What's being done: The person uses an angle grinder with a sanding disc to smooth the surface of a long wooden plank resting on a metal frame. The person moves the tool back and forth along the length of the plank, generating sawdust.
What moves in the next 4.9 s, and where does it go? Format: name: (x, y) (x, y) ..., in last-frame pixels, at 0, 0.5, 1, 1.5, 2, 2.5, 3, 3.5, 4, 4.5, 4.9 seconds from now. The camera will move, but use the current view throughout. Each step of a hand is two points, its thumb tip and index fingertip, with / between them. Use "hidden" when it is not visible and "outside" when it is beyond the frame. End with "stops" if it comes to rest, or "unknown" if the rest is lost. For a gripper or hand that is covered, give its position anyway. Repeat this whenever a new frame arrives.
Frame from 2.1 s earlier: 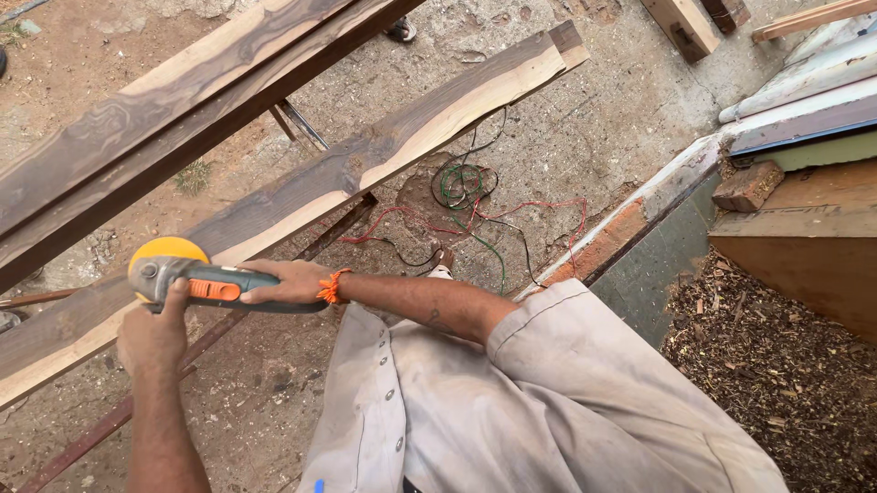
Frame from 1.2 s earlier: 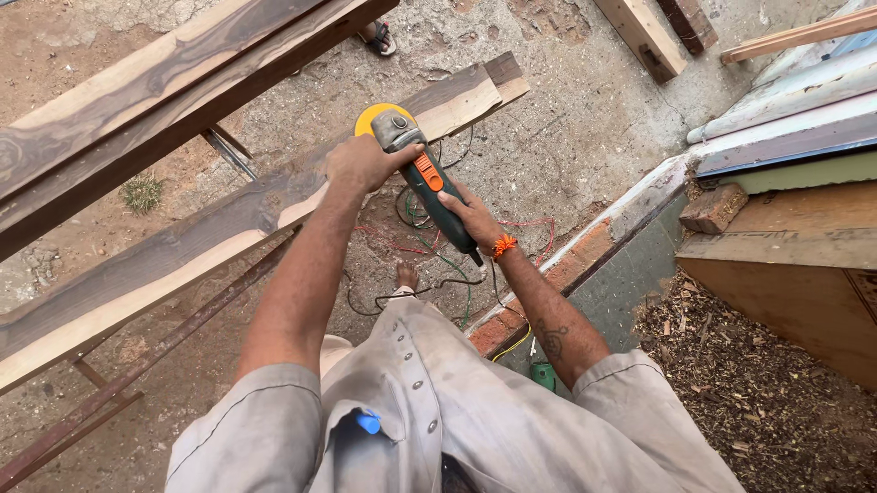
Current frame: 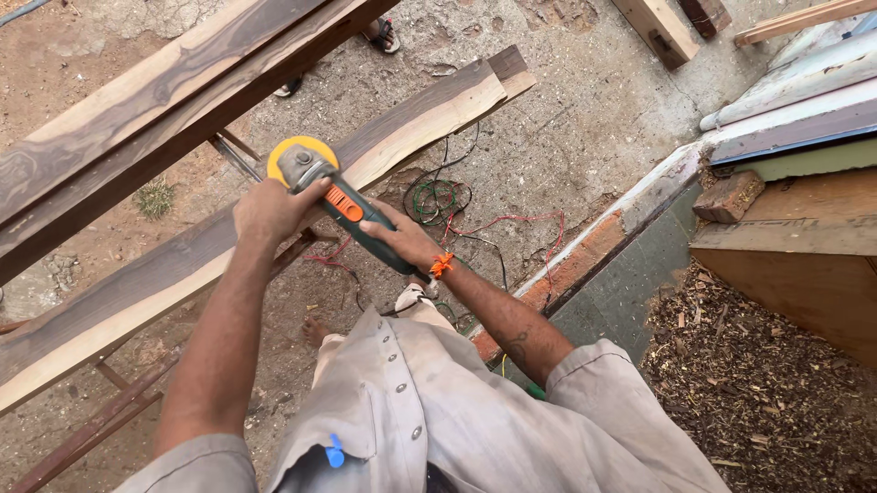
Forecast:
angle grinder with yellow sanding disc: (337, 197) (400, 190) (175, 296) (356, 195) (479, 164) (261, 285) (62, 380) (306, 265) (491, 198) (354, 241) (266, 277)
left hand: (328, 187)/(287, 217) (398, 181)/(354, 199) (160, 294)/(142, 326) (352, 192)/(310, 215) (484, 149)/(430, 155) (255, 281)/(213, 303) (43, 386)/(53, 402) (302, 264)/(259, 279) (500, 196)/(444, 192) (354, 237)/(311, 255) (262, 278)/(233, 296)
right hand: (363, 226)/(365, 198) (425, 222)/(424, 201) (211, 320)/(210, 278) (387, 229)/(387, 200) (499, 193)/(490, 182) (292, 314)/(292, 282) (92, 417)/(127, 367) (298, 295)/(326, 254) (479, 216)/(498, 193) (348, 262)/(370, 222) (268, 299)/(286, 254)

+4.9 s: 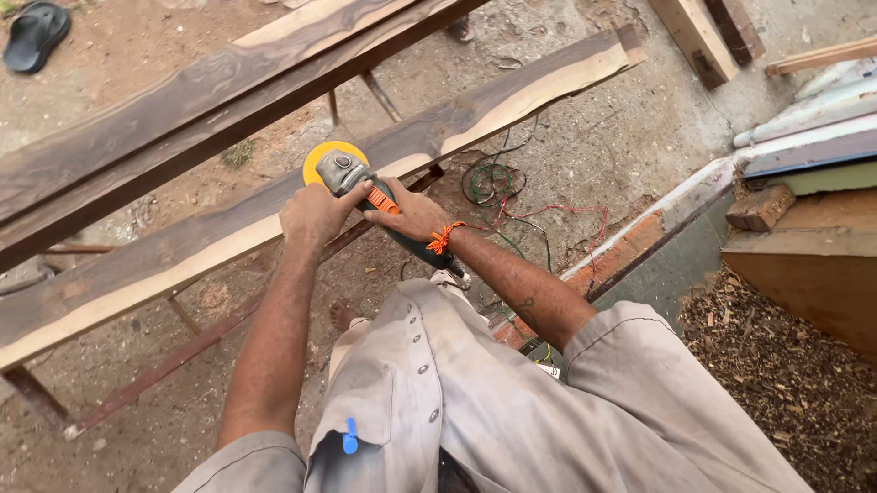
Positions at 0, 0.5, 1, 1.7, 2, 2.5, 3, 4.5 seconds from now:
angle grinder with yellow sanding disc: (370, 190) (253, 252) (414, 195) (117, 321) (99, 345) (332, 269) (116, 344) (357, 354)
left hand: (374, 186)/(331, 206) (241, 247)/(224, 282) (419, 187)/(382, 191) (109, 319)/(95, 350) (82, 346)/(80, 368) (329, 269)/(300, 265) (97, 347)/(90, 353) (262, 358)/(253, 326)
right hand: (370, 211)/(386, 175) (263, 275)/(261, 227) (422, 208)/(421, 186) (119, 344)/(127, 294) (99, 373)/(107, 316) (340, 279)/(347, 260) (122, 357)/(133, 323) (386, 376)/(374, 367)

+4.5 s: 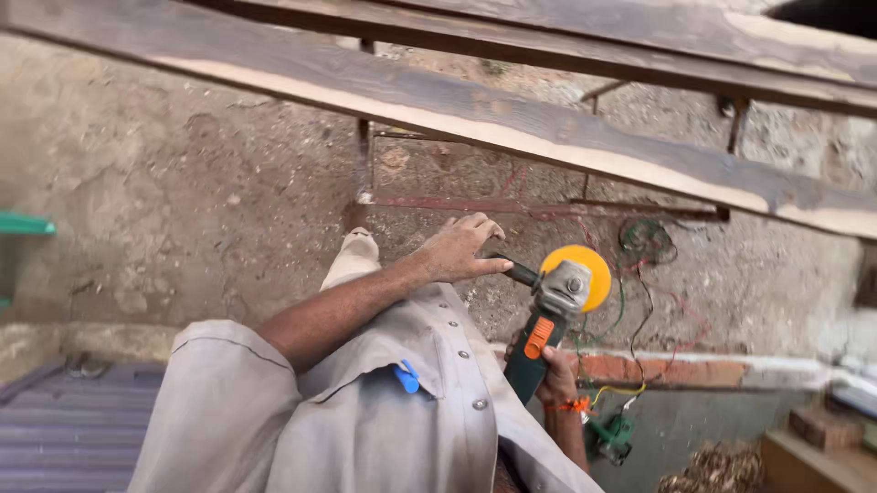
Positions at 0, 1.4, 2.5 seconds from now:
angle grinder with yellow sanding disc: (551, 318) (294, 243) (172, 227)
green plastic chair: (19, 227) outside (15, 310)
left hand: (501, 268)/(490, 236) (15, 338)/outside (185, 388)/(178, 364)
right hand: (545, 348)/(519, 333) (283, 283)/(306, 252) (192, 252)/(185, 217)

